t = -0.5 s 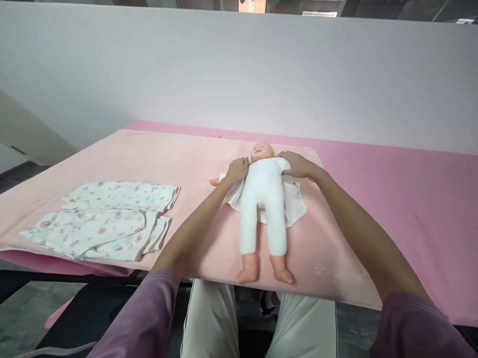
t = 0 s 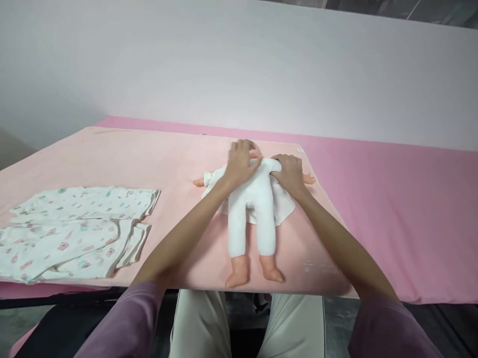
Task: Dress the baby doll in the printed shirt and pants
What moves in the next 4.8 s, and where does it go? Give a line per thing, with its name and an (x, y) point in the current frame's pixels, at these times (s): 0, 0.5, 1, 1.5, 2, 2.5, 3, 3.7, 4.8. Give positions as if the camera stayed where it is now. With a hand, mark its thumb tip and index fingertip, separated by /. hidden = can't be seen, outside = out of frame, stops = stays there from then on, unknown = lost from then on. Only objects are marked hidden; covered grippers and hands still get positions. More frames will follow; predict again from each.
white printed baby shirt: (252, 197) (252, 197) (246, 192) (251, 193) (258, 190) (258, 189) (257, 189) (250, 186) (252, 189)
left hand: (262, 159)/(257, 152) (286, 169)/(278, 165) (276, 158)/(264, 162) (272, 162)/(274, 150) (275, 175)/(275, 172) (284, 172)/(279, 166) (277, 178)/(282, 170) (267, 172)/(273, 163) unknown
right hand: (274, 170)/(272, 160) (286, 171)/(286, 164) (267, 187)/(267, 185) (270, 185)/(272, 178) (285, 171)/(287, 167) (289, 170)/(292, 164) (285, 171)/(290, 165) (274, 170)/(275, 164) (291, 199)/(302, 191)

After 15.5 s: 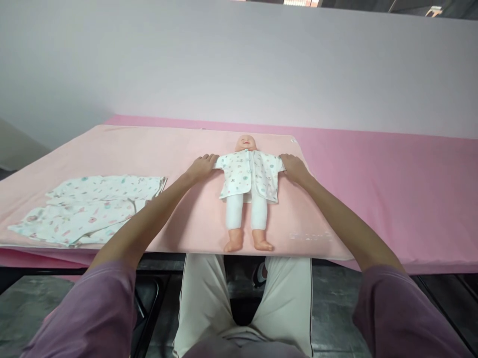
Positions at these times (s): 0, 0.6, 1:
baby doll: (247, 173) (249, 163) (249, 163)
white printed baby shirt: (248, 175) (250, 165) (250, 162)
left hand: (222, 168)/(219, 159) (224, 164)/(224, 153) (247, 180)/(244, 175)
right hand: (283, 169)/(278, 161) (281, 166)/(280, 156) (258, 177)/(261, 177)

